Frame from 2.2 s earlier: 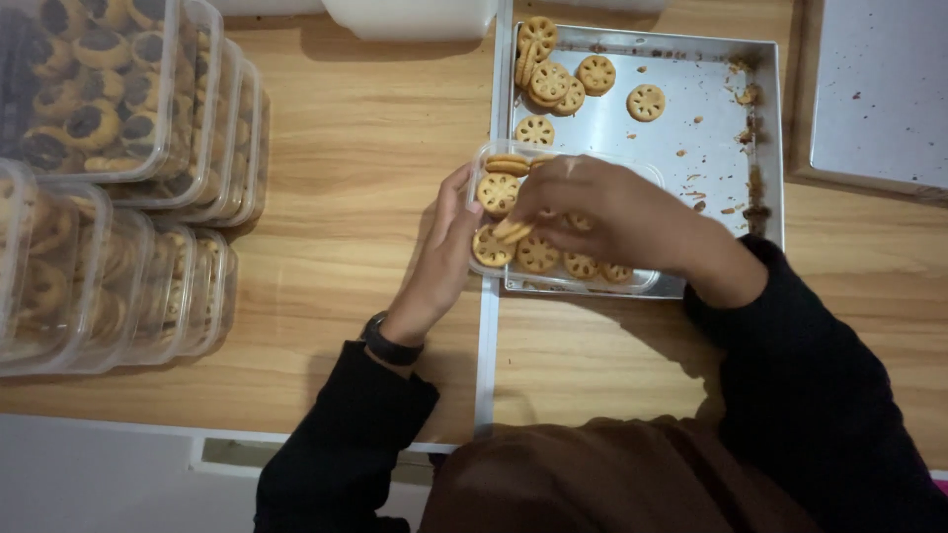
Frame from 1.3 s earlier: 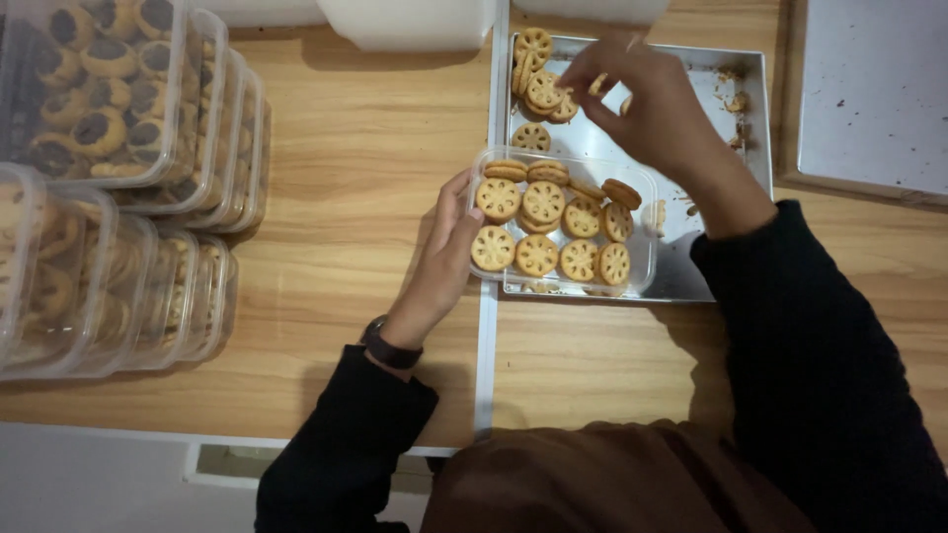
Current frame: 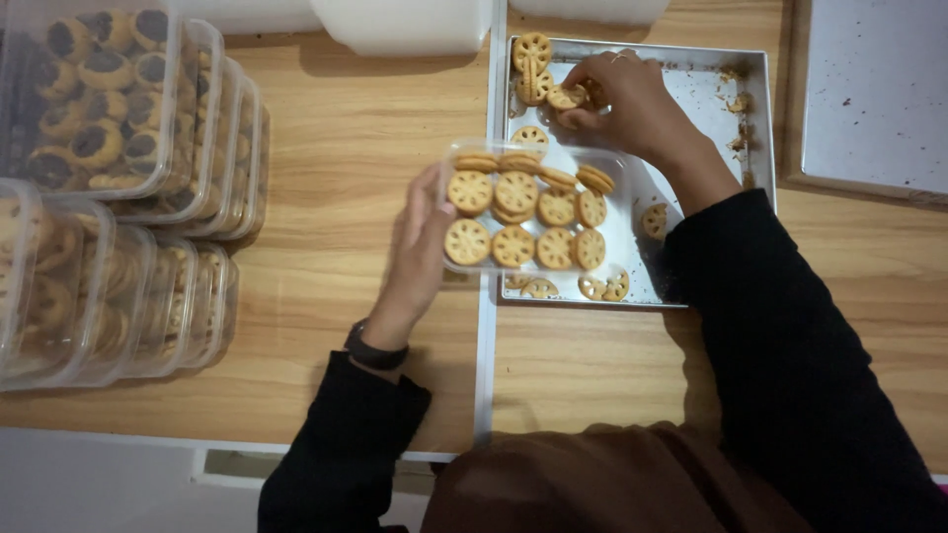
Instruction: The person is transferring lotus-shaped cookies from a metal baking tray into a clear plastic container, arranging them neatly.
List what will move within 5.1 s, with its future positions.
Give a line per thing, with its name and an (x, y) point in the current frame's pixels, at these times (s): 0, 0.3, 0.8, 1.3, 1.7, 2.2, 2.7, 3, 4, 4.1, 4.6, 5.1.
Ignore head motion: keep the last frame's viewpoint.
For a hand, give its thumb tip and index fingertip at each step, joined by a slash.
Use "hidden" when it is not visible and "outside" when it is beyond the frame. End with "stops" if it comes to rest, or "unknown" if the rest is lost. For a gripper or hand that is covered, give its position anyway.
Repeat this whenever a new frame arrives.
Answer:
clear plastic container: (533, 209) (469, 165) (445, 156) (479, 185) (506, 201) (507, 201) (508, 201) (513, 203) stops
lotus-shaped cookie: (564, 96) (573, 94) (630, 149) (619, 175) (620, 179) (628, 186) (637, 183) (633, 151) (490, 253) (491, 253) (488, 261) (488, 261)
left hand: (451, 202)/(450, 166) (383, 182)/(376, 144) (360, 175)/(356, 141) (390, 187)/(389, 148) (416, 197)/(417, 153) (420, 203)/(423, 157) (421, 205)/(422, 156) (424, 198)/(428, 160) (429, 206)/(431, 158) (428, 206)/(430, 157) (430, 198)/(434, 161) (426, 198)/(432, 162)
right hand: (562, 121)/(568, 92) (571, 112)/(570, 90) (635, 171)/(627, 136) (615, 198)/(609, 168) (618, 196)/(612, 171) (636, 205)/(618, 178) (638, 201)/(620, 168) (633, 178)/(616, 136) (507, 264)/(462, 228) (504, 264)/(455, 228) (569, 170)/(539, 127) (629, 133)/(641, 78)

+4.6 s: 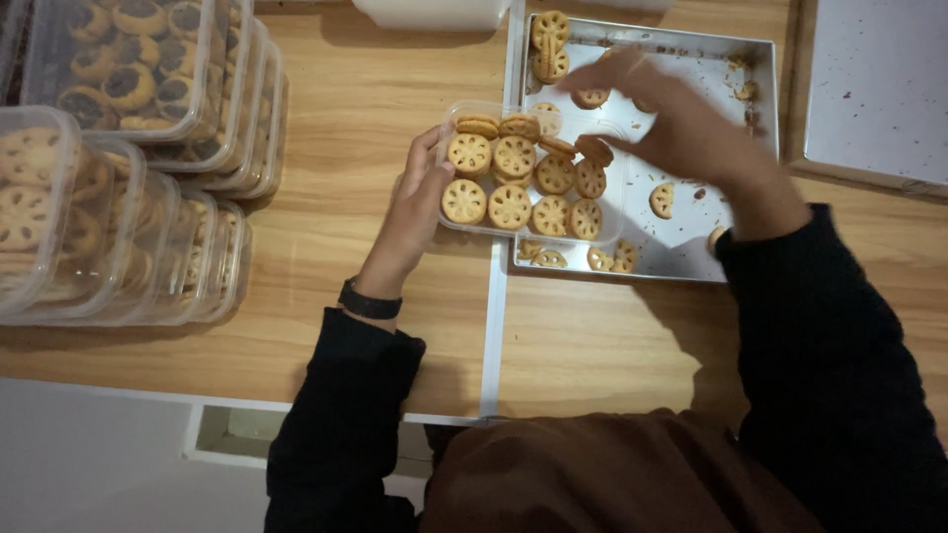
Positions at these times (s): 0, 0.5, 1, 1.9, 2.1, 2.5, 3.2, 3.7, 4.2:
lotus-shaped cookie: (590, 95) (590, 95) (588, 91) (554, 193) (554, 193) (556, 181) stops
lotus-shaped cookie: (616, 65) (616, 65) (616, 65) (616, 65) (616, 65) (616, 65) (616, 67) (621, 72) (556, 209)
left hand: (448, 161)/(452, 128) (444, 162)/(450, 130) (448, 168)/(456, 137) (454, 177)/(461, 132) (454, 178)/(461, 134) (456, 181)/(461, 135) (453, 167)/(459, 137) stops
right hand: (586, 137)/(560, 91) (638, 115)/(652, 62) (584, 109)/(567, 68) (556, 218)/(537, 182) (557, 217)/(541, 178) (549, 206)/(550, 166) (621, 72)/(624, 42) (610, 79)/(623, 59) (576, 230)/(561, 198)

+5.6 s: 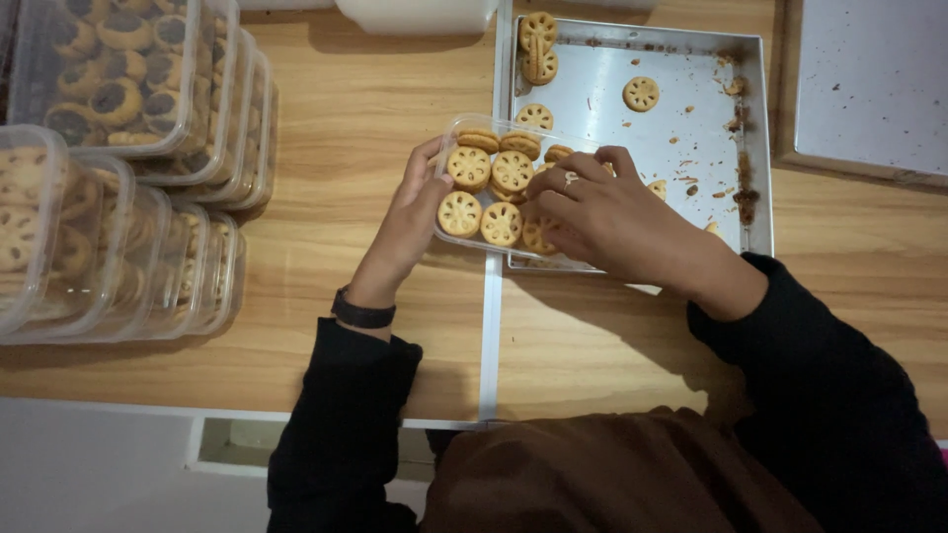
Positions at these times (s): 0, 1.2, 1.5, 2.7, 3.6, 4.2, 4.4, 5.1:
clear plastic container: (529, 194) (494, 206) (495, 204) (493, 209) (497, 207) stops
lotus-shaped cookie: (542, 234) (491, 263) stops
lotus-shaped cookie: (536, 58) (565, 83) (556, 200) (551, 228) stops
lotus-shaped cookie: (533, 120) (533, 120) (533, 120) (533, 120) (565, 122) (530, 260) (540, 279) (540, 279)
left hand: (449, 184)/(456, 139) (413, 187)/(431, 144) (417, 182)/(434, 142) (418, 186)/(432, 144) (419, 187)/(435, 144) stops
right hand: (549, 237)/(549, 222) (586, 80)/(572, 76) (578, 189)/(550, 178) (565, 107)/(548, 81) (585, 126)/(576, 107) (548, 263)/(525, 244) (567, 126)/(550, 104) (537, 46)/(547, 24)

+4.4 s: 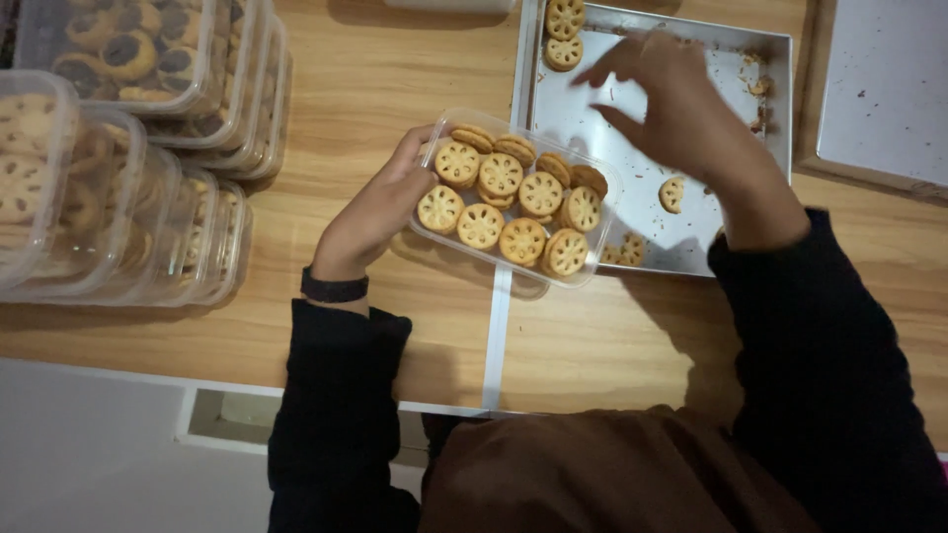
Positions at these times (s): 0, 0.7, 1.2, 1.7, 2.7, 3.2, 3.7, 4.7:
clear plastic container: (515, 197) (518, 200) (520, 201) (531, 208) stops
lotus-shaped cookie: (564, 18) (563, 22) outside (541, 169) (515, 187) (512, 188) (520, 184) (520, 184)
lotus-shaped cookie: (563, 52) (563, 52) (563, 52) (563, 52) (563, 52) (563, 52) (563, 52) (566, 207)
left hand: (438, 170)/(454, 127) (444, 165)/(456, 130) (446, 171)/(460, 130) (457, 183)/(477, 133) (457, 184)/(475, 134) (457, 183)/(475, 134) (464, 173)/(474, 137) (464, 187)/(484, 140)
right hand: (591, 116)/(576, 92) (562, 32)/(574, 10) (618, 17)/outside (564, 176)/(549, 158) (516, 215)/(519, 190) (518, 214)/(522, 204) (579, 73)/(567, 50) (571, 231)/(565, 185)

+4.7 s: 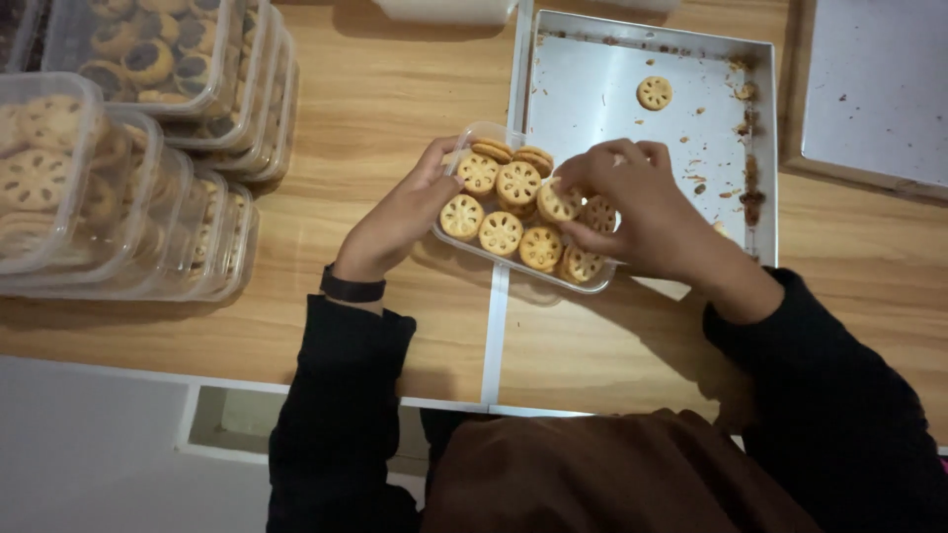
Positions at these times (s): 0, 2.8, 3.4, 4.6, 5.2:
clear plastic container: (532, 207) (656, 352) (656, 352) (654, 364) (649, 354)
clear plastic lid: hidden hidden hidden (673, 368) (656, 356)
lotus-shaped cookie: (558, 198) (667, 341) stops
left hand: (461, 184)/(480, 141) outside outside (616, 280)/(613, 287) (558, 290)/(613, 267)
right hand: (565, 228)/(559, 183) (870, 181)/(906, 120) (910, 218)/(935, 168) (698, 374)/(739, 313) (692, 362)/(709, 303)

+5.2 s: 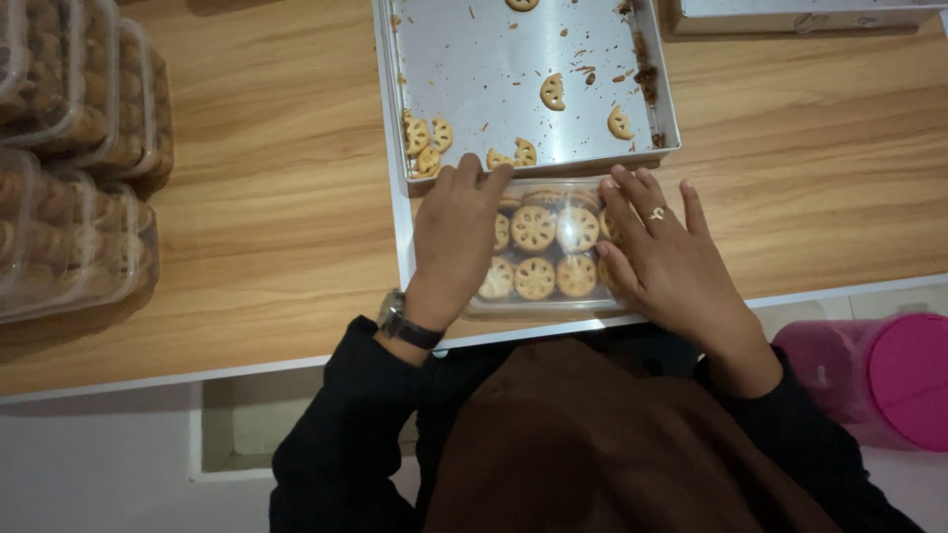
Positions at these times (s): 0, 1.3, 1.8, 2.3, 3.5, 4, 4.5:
clear plastic container: (551, 247) (575, 256) (559, 255) (559, 255) (559, 255) (559, 255) (557, 246)
clear plastic lid: (551, 243) (575, 251) (559, 250) (559, 250) (559, 250) (559, 250) (556, 241)
left hand: (460, 211)/(505, 172) (561, 241)/(539, 177) outside outside (844, 314)/(850, 177) (538, 344)/(574, 293) (454, 270)/(445, 260)
right hand: (603, 247)/(606, 182) (613, 254)/(606, 169) (650, 85)/outside outside unknown

